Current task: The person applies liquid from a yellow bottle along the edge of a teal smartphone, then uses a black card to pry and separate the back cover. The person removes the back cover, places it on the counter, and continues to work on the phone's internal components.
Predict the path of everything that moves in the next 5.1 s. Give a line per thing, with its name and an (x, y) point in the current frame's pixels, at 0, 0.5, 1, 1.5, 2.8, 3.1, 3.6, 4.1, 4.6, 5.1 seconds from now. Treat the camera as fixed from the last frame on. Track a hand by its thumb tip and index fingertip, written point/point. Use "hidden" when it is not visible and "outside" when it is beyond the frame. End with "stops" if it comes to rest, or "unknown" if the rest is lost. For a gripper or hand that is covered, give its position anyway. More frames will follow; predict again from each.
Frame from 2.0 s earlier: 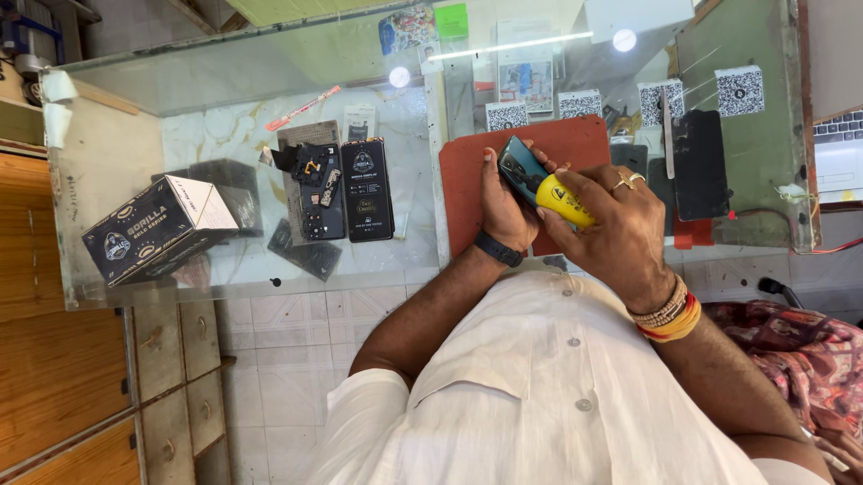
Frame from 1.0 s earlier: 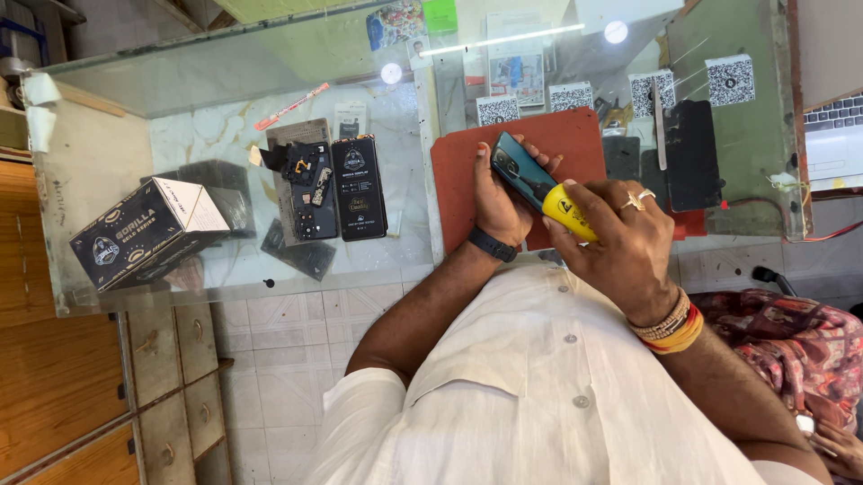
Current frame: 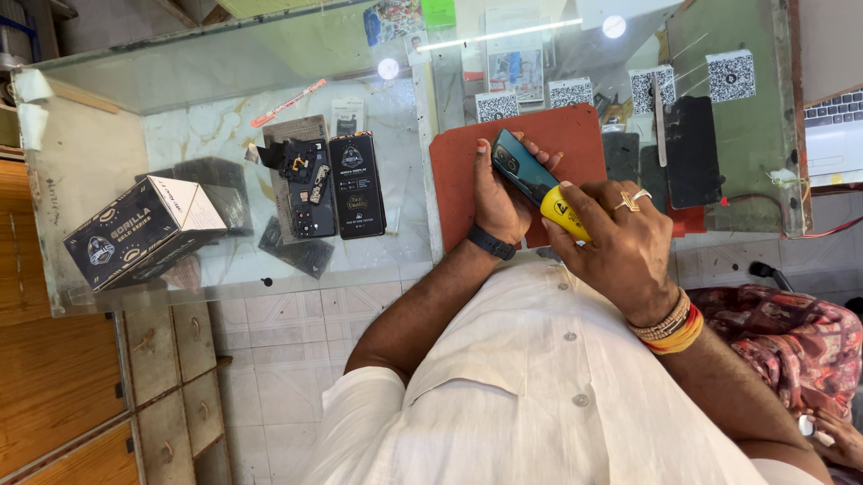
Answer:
teal smartphone: (529, 174) (531, 173) (534, 175) (533, 178) (531, 176) (531, 177) (529, 175) (529, 175) (524, 176) (503, 174)
yellow squeeze bottle: (566, 213) (573, 222) (590, 235) (592, 243) (603, 253) (604, 257) (607, 260) (617, 268) (655, 257) (789, 129)
left hand: (476, 138)/(521, 135) (475, 137)/(520, 133) (474, 140)/(521, 135) (473, 142)/(520, 139) (469, 142)/(518, 137) (469, 140)/(517, 136) (468, 139)/(516, 136) (467, 138)/(515, 134) (457, 142)/(515, 129) (438, 134)/(503, 125)
right hand: (553, 220)/(566, 185) (563, 229)/(574, 198) (576, 241)/(593, 209) (575, 249)/(595, 219) (584, 258)/(606, 229) (587, 262)/(606, 231) (590, 265)/(611, 236) (600, 272)/(620, 243) (629, 258)/(663, 233) (762, 117)/(818, 93)

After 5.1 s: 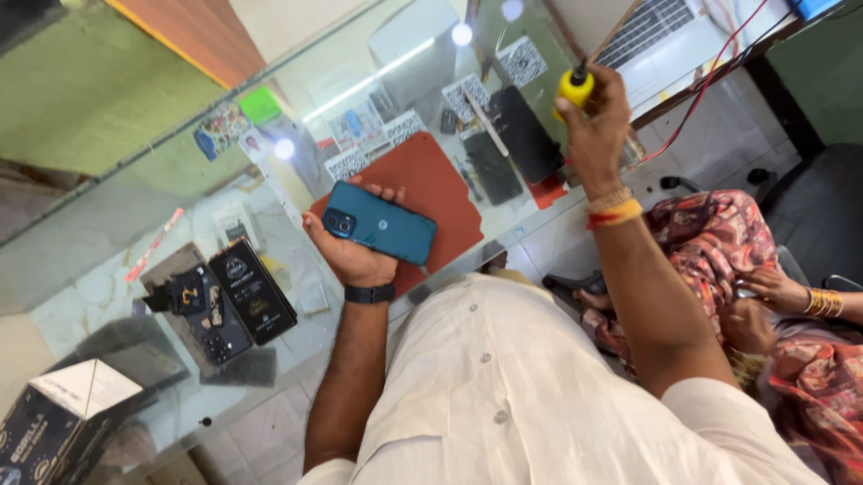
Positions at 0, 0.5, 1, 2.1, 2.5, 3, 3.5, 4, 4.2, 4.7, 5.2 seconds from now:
teal smartphone: (379, 224) (373, 221) (372, 223) (374, 222) (375, 222) (371, 223) (369, 220) (375, 220) (372, 221) (366, 228) (361, 234)
yellow squeeze bottle: (574, 92) (532, 69) stops
black card with gold print: (525, 133) (525, 133) (544, 135) (417, 199) (414, 194) (401, 212) (382, 219) (393, 177) (397, 170) (395, 189) (373, 194)
left hand: (301, 217)/(357, 182) (301, 207)/(348, 173) (316, 197)/(336, 181) (317, 195)/(335, 181) (319, 194)/(336, 181) (319, 195)/(336, 181) (317, 193)/(335, 180) (320, 191)/(336, 179) (318, 195)/(336, 183) (313, 207)/(331, 194) (312, 216)/(326, 204)
right hand: (553, 90)/(579, 57) (530, 119)/(565, 97) (550, 165)/(578, 143) (422, 208)/(429, 198) (422, 206)/(433, 204) (417, 216)/(410, 208) (410, 216)/(403, 208) (411, 210)/(422, 200) (415, 215)/(428, 207) (407, 224)/(406, 207) (379, 227)/(370, 208)

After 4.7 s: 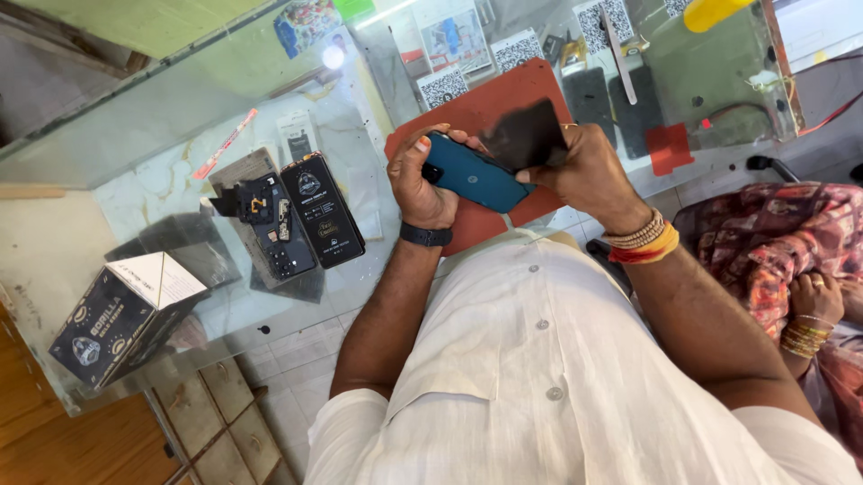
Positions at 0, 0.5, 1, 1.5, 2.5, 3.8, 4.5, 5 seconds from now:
teal smartphone: (476, 174) (470, 180) (470, 184) (457, 168) (456, 157) (464, 159) (468, 157) (467, 149)
black card with gold print: (523, 136) (505, 138) (515, 147) (494, 197) (500, 204) (477, 188) (511, 187) (542, 174)
left hand: (423, 141)/(443, 129) (420, 151)/(437, 139) (424, 150)/(429, 146) (417, 129)/(420, 145) (482, 177)/(479, 167) (487, 182)/(476, 166) (484, 177)/(481, 166) (498, 177)/(499, 161)
right hand: (521, 177)/(524, 157) (495, 177)/(490, 153) (525, 188)/(548, 174) (519, 179)/(503, 173) (505, 191)/(496, 170) (524, 169)/(509, 167) (536, 172)/(524, 171) (553, 160)/(539, 146)

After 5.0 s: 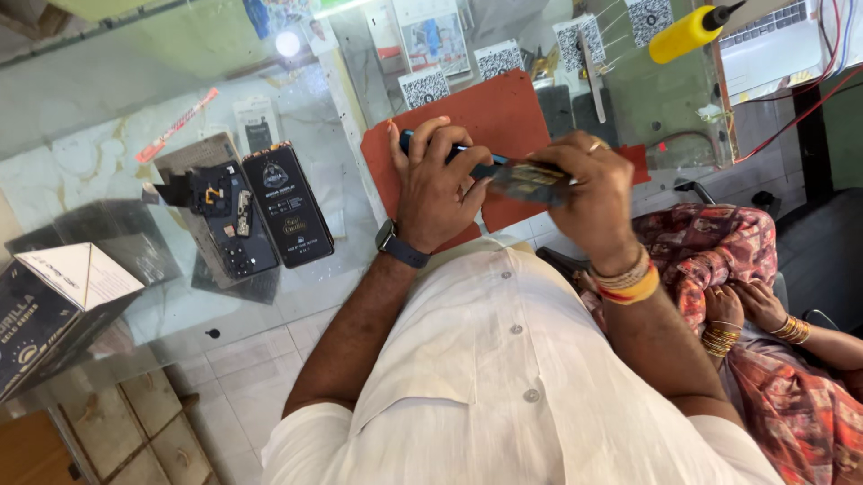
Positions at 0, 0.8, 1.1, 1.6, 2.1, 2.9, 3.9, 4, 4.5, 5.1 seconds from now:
teal smartphone: (456, 152) (457, 155) (455, 157) (459, 158) (462, 157) (460, 158) (466, 159) (465, 159) (466, 160) (477, 154)
black card with gold print: (531, 182) (503, 201) (514, 195) (517, 189) (524, 207) (534, 205) (560, 220) (550, 212) (569, 211) (557, 186)
left hand: (484, 181)/(487, 167) (483, 182)/(483, 170) (482, 185)/(482, 175) (491, 193)/(498, 176) (492, 191)/(495, 180) (490, 192)/(493, 182) (490, 190)/(496, 184) (486, 191)/(494, 185) (485, 189)/(495, 185) (486, 168)/(507, 160)
right hand: (541, 170)/(531, 155) (536, 180)/(519, 170) (525, 184)/(513, 169) (519, 187)/(516, 171) (561, 179)/(538, 162) (523, 200)/(522, 172) (526, 198)/(530, 180) (518, 193)/(526, 181) (530, 191)/(539, 183) (524, 185)/(538, 180)

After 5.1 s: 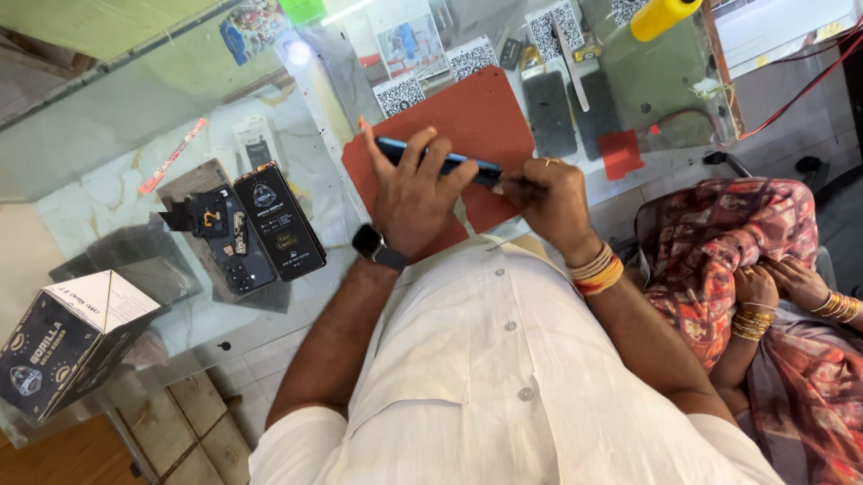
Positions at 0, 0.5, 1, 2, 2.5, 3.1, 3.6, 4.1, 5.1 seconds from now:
teal smartphone: (440, 162) (463, 153) (502, 149) (475, 162) (462, 183) (465, 190) stops
black card with gold print: (529, 186) (576, 148) (594, 216) (544, 230) (555, 233) (531, 244) (548, 232) (551, 232) (529, 251)
left hand: (452, 174)/(469, 165) (475, 177)/(477, 130) (520, 173)/(482, 125) (451, 183)/(461, 167) (438, 191)/(452, 180) (443, 192)/(458, 183) stops
right hand: (495, 187)/(508, 181) (523, 183)/(522, 175) (546, 195)/(555, 167) (506, 201)/(510, 186) (516, 205)/(523, 196) (501, 222)/(509, 191) (510, 215)/(517, 190) (518, 213)/(527, 188) (495, 220)/(505, 193)

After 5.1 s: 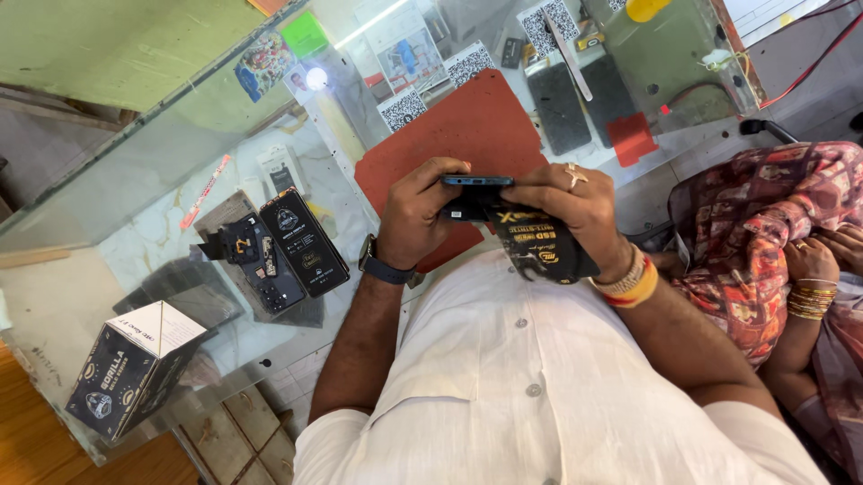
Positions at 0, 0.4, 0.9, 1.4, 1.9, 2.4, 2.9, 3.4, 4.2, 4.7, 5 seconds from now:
teal smartphone: (476, 193) (478, 179) (471, 180) (473, 187) (474, 187) (475, 187) (475, 186) (474, 187) (474, 193) (469, 140) (458, 133)
black card with gold print: (542, 245) (564, 218) (568, 194) (566, 214) (569, 215) (568, 217) (552, 217) (563, 219) (564, 222) (552, 174) (547, 148)
left hand: (457, 197)/(467, 184) (458, 193)/(468, 177) (442, 194)/(463, 175) (447, 197)/(465, 180) (454, 195)/(463, 181) (454, 195)/(464, 183) (453, 196)/(464, 184) (446, 200)/(464, 185) (450, 201)/(463, 188) (499, 164)/(463, 128) (496, 150)/(455, 128)
right hand: (505, 217)/(511, 189) (517, 190)/(520, 168) (532, 188)/(540, 164) (532, 201)/(534, 172) (526, 204)/(531, 176) (533, 206)/(537, 177) (517, 214)/(518, 182) (532, 204)/(535, 184) (526, 208)/(526, 184) (509, 183)/(512, 175) (502, 180)/(508, 172)

